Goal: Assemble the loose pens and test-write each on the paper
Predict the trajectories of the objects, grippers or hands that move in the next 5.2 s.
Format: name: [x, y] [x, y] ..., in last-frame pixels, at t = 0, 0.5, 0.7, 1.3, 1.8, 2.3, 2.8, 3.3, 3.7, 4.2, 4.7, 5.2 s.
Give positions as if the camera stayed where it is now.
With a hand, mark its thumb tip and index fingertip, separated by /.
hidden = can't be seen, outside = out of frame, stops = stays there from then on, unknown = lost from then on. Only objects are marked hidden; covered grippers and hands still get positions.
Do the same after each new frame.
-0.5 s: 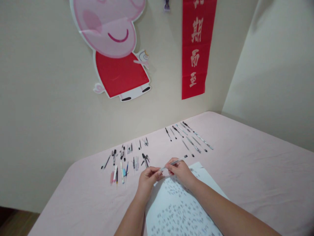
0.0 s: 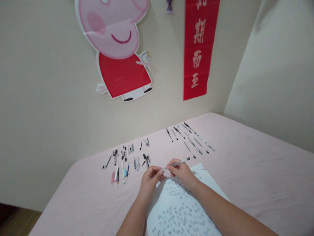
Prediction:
clear pen with black end: [176, 164] [163, 164] [159, 168] [183, 152] stops
clear pen cap: [164, 170] [151, 165] [149, 164] [179, 145] stops
left hand: [163, 171]/[162, 171] [150, 164]/[149, 163] [147, 163]/[146, 161] [159, 169]/[159, 169] [161, 172]/[163, 173] [161, 174]/[164, 173] [160, 174]/[163, 174] [144, 167]/[146, 163] [145, 169]/[147, 165] [146, 167]/[146, 162] [146, 167]/[146, 163] [144, 168]/[145, 165]
right hand: [166, 166]/[169, 169] [170, 162]/[169, 164] [167, 172]/[165, 173] [184, 155]/[187, 161] [185, 155]/[189, 159] [179, 157]/[180, 160] [170, 171]/[171, 175] stops

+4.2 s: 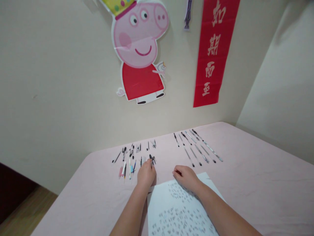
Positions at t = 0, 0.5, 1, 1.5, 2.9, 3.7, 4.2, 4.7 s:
pen barrel with black grip: [151, 161] [152, 161] [152, 162] [149, 161] [146, 168] [146, 167] [149, 168] [149, 168]
thin black ink refill: hidden hidden hidden hidden [155, 162] [161, 153] [167, 152] [167, 151]
left hand: [152, 166]/[152, 161] [151, 166]/[152, 162] [150, 167]/[151, 164] [149, 167]/[149, 164] [151, 172]/[152, 177] stops
right hand: [174, 172]/[175, 177] [175, 172]/[175, 177] [175, 172]/[175, 177] [175, 172]/[175, 177] [157, 170]/[157, 167] [158, 163]/[157, 164] [161, 156]/[161, 158] [161, 156]/[161, 158]

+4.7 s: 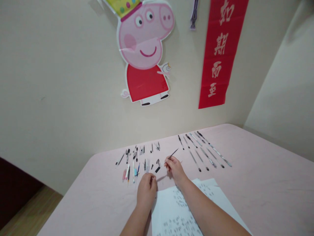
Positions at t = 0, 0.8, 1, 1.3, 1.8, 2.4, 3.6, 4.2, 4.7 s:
thin black ink refill: [172, 155] [172, 155] [172, 155] [168, 158] [153, 165] [152, 166] [152, 166] [152, 166] [156, 168]
clear pen cap with black clip: [158, 162] [158, 162] [158, 162] [158, 162] hidden hidden hidden hidden [163, 166]
left hand: [154, 178]/[156, 180] [153, 177]/[156, 180] [153, 177]/[156, 180] [153, 177]/[156, 179] [152, 174]/[153, 175] [151, 175]/[153, 175] [150, 174]/[152, 174] [150, 175]/[152, 175] [153, 175]/[155, 177]
right hand: [166, 159]/[166, 161] [165, 160]/[166, 162] [165, 160]/[166, 162] [161, 164]/[160, 165] [160, 170]/[154, 163] [157, 173]/[154, 166] [157, 175]/[151, 170] [159, 169]/[156, 169] [163, 160]/[164, 161]

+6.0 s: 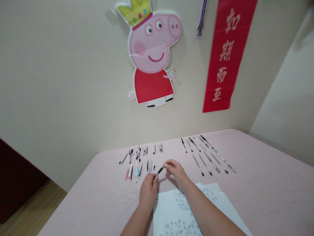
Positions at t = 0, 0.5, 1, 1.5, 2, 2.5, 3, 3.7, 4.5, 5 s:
pen barrel with black grip: [157, 174] [157, 174] [158, 176] [157, 176] [158, 175] [158, 175] [157, 176] [157, 174] [161, 174] [174, 166]
small pen tip cone: [164, 166] [164, 166] [164, 168] [163, 167] [163, 167] [163, 167] [163, 167] [163, 165] [163, 166] [167, 159]
left hand: [157, 176]/[159, 179] [156, 177]/[158, 177] [158, 178]/[160, 177] [158, 177]/[159, 177] [158, 177]/[159, 177] [157, 177]/[159, 178] [158, 178]/[159, 178] [158, 176]/[159, 180] [162, 179]/[161, 188] [161, 178]/[165, 183]
right hand: [164, 165]/[165, 165] [164, 165]/[165, 166] [163, 166]/[165, 169] [163, 166]/[162, 166] [163, 166]/[161, 165] [163, 166]/[160, 165] [163, 166]/[160, 166] [164, 164]/[162, 165] [165, 173]/[155, 165] [167, 163]/[165, 159]

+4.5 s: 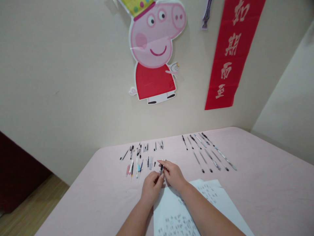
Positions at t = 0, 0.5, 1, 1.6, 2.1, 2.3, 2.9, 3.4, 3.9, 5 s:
pen barrel with black grip: [161, 170] [175, 163] [185, 170] [187, 181] [187, 183] [187, 182] [188, 181] [189, 180] [191, 187] [167, 175]
clear pen cap with black clip: hidden [167, 164] [167, 164] [167, 164] [167, 164] [167, 164] [167, 164] [167, 164] [167, 164] [162, 171]
small pen tip cone: [163, 162] [168, 156] [173, 179] [178, 188] [178, 189] [178, 189] [179, 190] [179, 189] [177, 179] [169, 158]
left hand: [162, 175]/[162, 184] [161, 174]/[165, 179] [171, 192]/[175, 192] [170, 191]/[174, 194] [171, 191]/[174, 194] [171, 191]/[174, 194] [171, 192]/[174, 193] [170, 192]/[174, 194] [170, 193]/[174, 194] [159, 173]/[157, 167]
right hand: [166, 169]/[156, 161] [168, 159]/[166, 155] [171, 176]/[172, 178] [179, 189]/[179, 191] [180, 189]/[178, 192] [180, 189]/[179, 192] [181, 190]/[180, 193] [181, 188]/[180, 190] [179, 182]/[175, 181] [164, 172]/[162, 167]

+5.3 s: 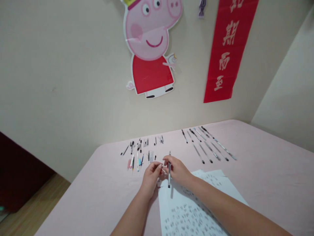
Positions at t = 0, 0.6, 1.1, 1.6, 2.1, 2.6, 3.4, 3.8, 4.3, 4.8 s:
pen barrel with black grip: [169, 172] [182, 159] [180, 160] [176, 160] stops
clear pen cap with black clip: [162, 169] [162, 163] [163, 163] stops
small pen tip cone: [170, 153] [168, 160] hidden hidden hidden hidden hidden hidden hidden hidden
right hand: [165, 168]/[162, 162] [174, 155]/[170, 156] [171, 157]/[169, 157] [167, 159]/[171, 163] stops

